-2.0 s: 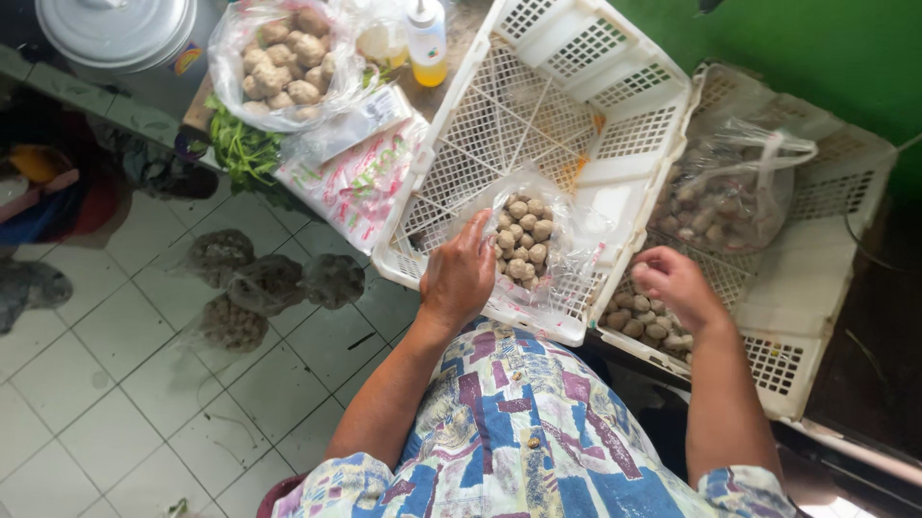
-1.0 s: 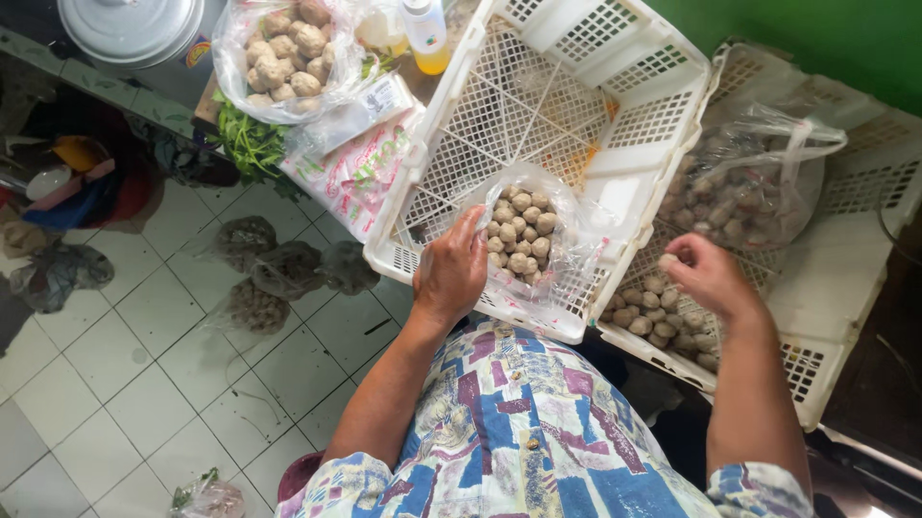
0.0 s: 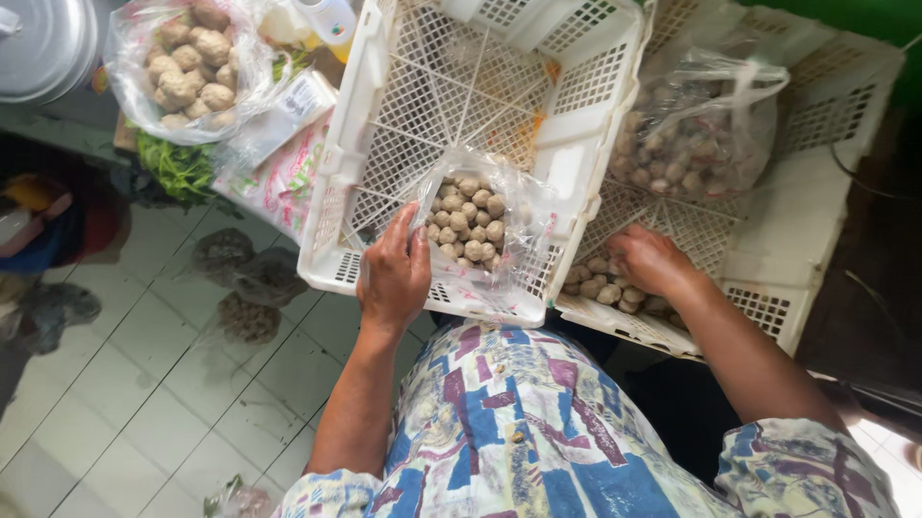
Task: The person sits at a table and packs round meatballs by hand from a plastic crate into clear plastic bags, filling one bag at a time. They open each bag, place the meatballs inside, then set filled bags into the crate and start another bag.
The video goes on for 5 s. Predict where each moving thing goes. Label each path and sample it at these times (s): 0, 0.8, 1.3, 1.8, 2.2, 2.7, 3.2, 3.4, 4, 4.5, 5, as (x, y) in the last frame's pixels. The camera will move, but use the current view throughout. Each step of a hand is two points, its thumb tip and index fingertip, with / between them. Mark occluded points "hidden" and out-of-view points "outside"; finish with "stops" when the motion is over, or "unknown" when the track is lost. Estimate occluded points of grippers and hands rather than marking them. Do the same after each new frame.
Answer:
left hand: (421, 232)/(414, 203) (414, 229)/(402, 203) (414, 228)/(401, 198) (423, 228)/(411, 194) (429, 240)/(426, 210) (425, 239)/(425, 222) (419, 241)/(416, 222) (417, 243)/(415, 225) (421, 243)/(419, 227) (424, 242)/(424, 225) (427, 230)/(422, 211)
right hand: (618, 260)/(612, 244) (582, 237)/(578, 226) (603, 264)/(584, 258) (556, 262)/(565, 232) (642, 214)/(658, 190) (650, 269)/(654, 249) (615, 233)/(620, 204) (660, 258)/(666, 238) (582, 268)/(583, 235) (618, 268)/(606, 247) (612, 209)/(599, 203)

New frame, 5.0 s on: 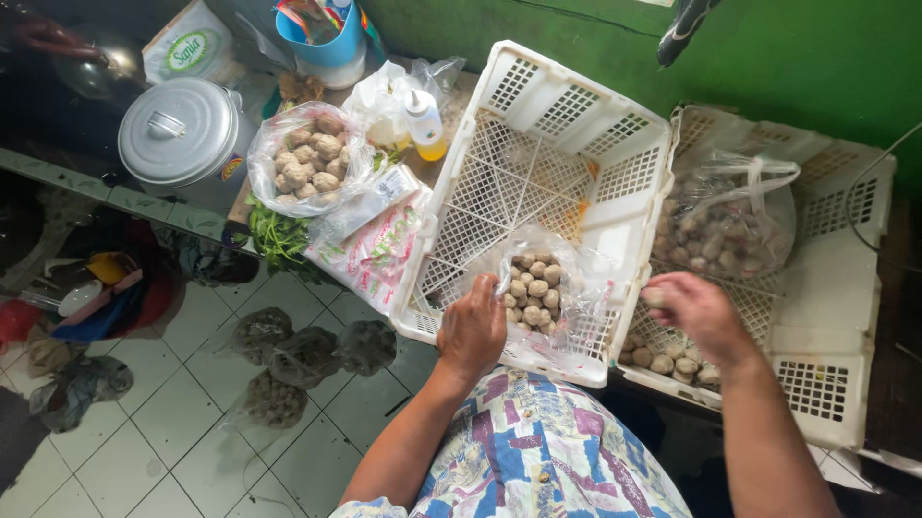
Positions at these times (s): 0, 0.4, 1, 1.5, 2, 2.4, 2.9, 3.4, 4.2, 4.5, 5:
small round meatball: hidden hidden (643, 328) (539, 292) hidden hidden hidden hidden hidden hidden hidden
small round meatball: hidden hidden hidden hidden hidden hidden hidden hidden (647, 323) (576, 288) hidden
right hand: (660, 285)/(646, 281) (654, 305)/(655, 295) (643, 330)/(642, 317) (555, 304)/(543, 284) (671, 293)/(672, 286) (635, 351)/(621, 342) (645, 312)/(634, 307) (640, 278)/(643, 270) (641, 341)/(637, 325) (581, 304)/(580, 280) (690, 336)/(700, 319)

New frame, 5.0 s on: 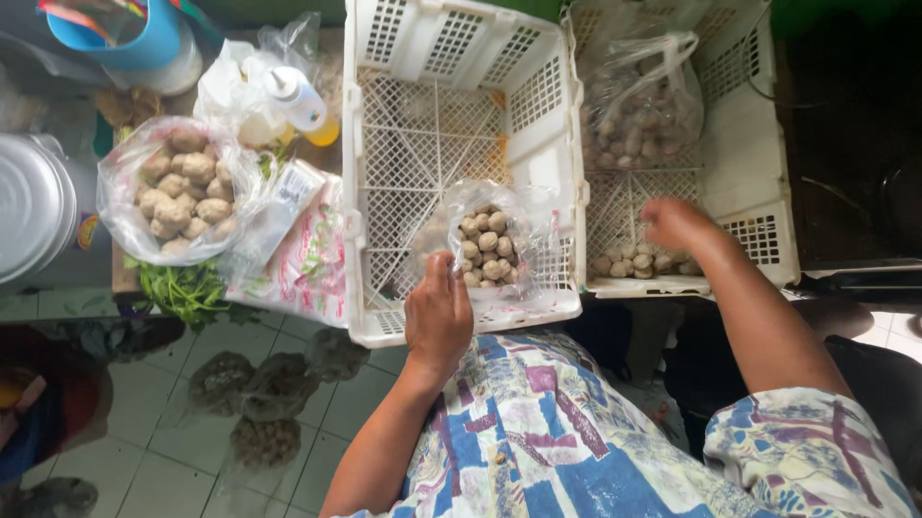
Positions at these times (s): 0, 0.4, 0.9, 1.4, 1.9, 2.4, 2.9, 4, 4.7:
left hand: (456, 270)/(453, 258) (454, 265)/(451, 253) (449, 263)/(442, 250) (442, 262)/(434, 244) (440, 268)/(436, 250) (440, 265)/(435, 250) (441, 272)/(438, 254) (444, 259)/(438, 246) (439, 216)/(442, 206)
right hand: (632, 229)/(634, 210) (609, 274)/(629, 256) (607, 240)/(623, 236) (544, 208)/(534, 184) (611, 239)/(596, 231) (541, 266)/(521, 241) (664, 253)/(660, 236) (492, 230)/(486, 202) (498, 203)/(496, 202)

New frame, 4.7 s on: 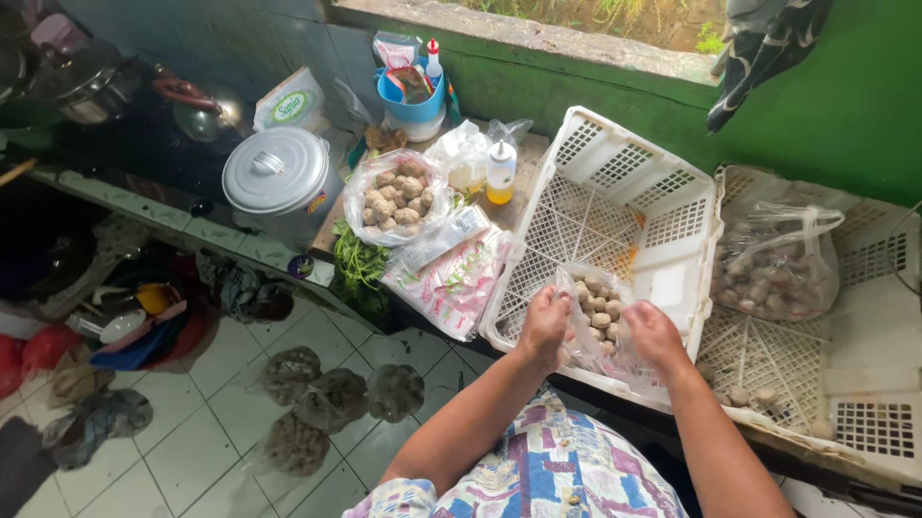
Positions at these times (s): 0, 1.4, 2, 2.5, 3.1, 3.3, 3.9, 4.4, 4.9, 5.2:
open clear plastic bag of small meatballs: (598, 317) (606, 331) (604, 330) (608, 336) (600, 336) (605, 339) (604, 329) (601, 324) (597, 327) (596, 315)
left hand: (572, 291)/(575, 285) (557, 293)/(559, 297) (553, 290)/(560, 298) (573, 330)/(564, 314) (536, 309)/(537, 306) (546, 317)/(546, 308) (543, 305)/(555, 306) (544, 300)/(557, 299) (548, 297)/(562, 295) (554, 292)/(569, 293)
right hand: (623, 301)/(620, 301) (673, 312)/(658, 317) (676, 315)/(660, 320) (669, 327)/(656, 331) (673, 324)/(660, 327) (683, 322)/(668, 326) (753, 339)/(750, 327) (746, 417)/(736, 396) (668, 353)/(672, 329) (577, 337)/(576, 313)

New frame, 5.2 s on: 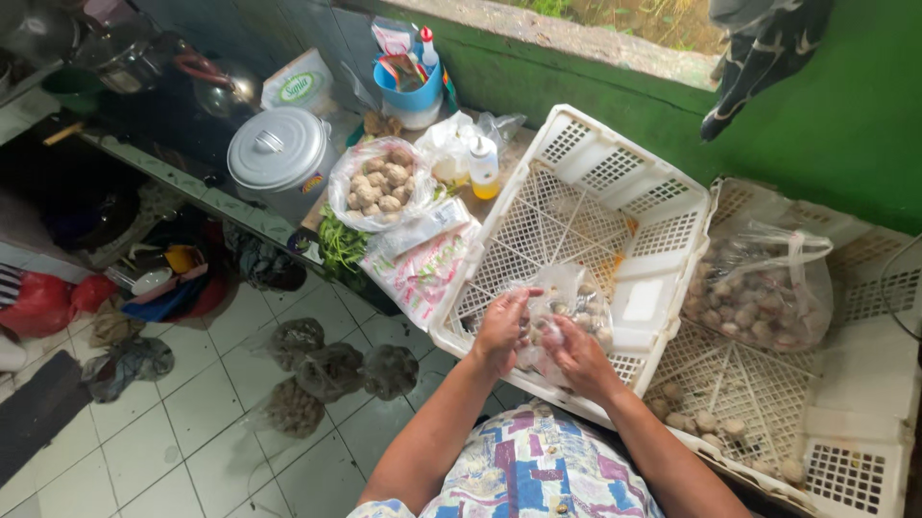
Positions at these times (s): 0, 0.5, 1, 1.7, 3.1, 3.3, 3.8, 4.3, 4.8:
small round meatball: hidden hidden hidden hidden (654, 325) (655, 328) (648, 327) (640, 325) (611, 310)
left hand: (525, 292)/(541, 294) (531, 292)/(547, 295) (523, 306)/(539, 307) (512, 307)/(529, 307) (547, 295)/(561, 293) (547, 291)/(564, 289) (519, 305)/(532, 307) (519, 312)/(532, 312) (515, 314)/(530, 311)
right hand: (543, 339)/(547, 315) (580, 319)/(607, 283) (636, 331)/(615, 334) (724, 449)/(710, 426) (651, 319)/(653, 298) (662, 318)/(652, 310) (608, 297)/(601, 285) (647, 321)/(645, 304) (633, 330)/(632, 307)

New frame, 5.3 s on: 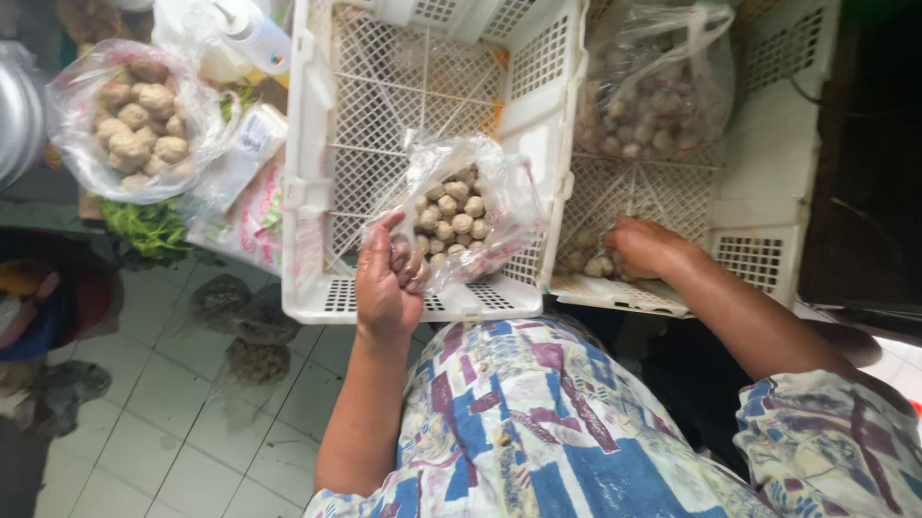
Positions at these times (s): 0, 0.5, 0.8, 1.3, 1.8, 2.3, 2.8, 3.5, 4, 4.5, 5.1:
right hand: (622, 256)/(605, 245) (518, 242)/(512, 208) (588, 209)/(579, 195) (553, 219)/(536, 218) (584, 233)/(581, 215) (588, 249)/(572, 237) (471, 242)/(453, 217) (585, 250)/(576, 227) (478, 247)/(460, 218) (563, 245)/(539, 232) (582, 231)/(585, 225)

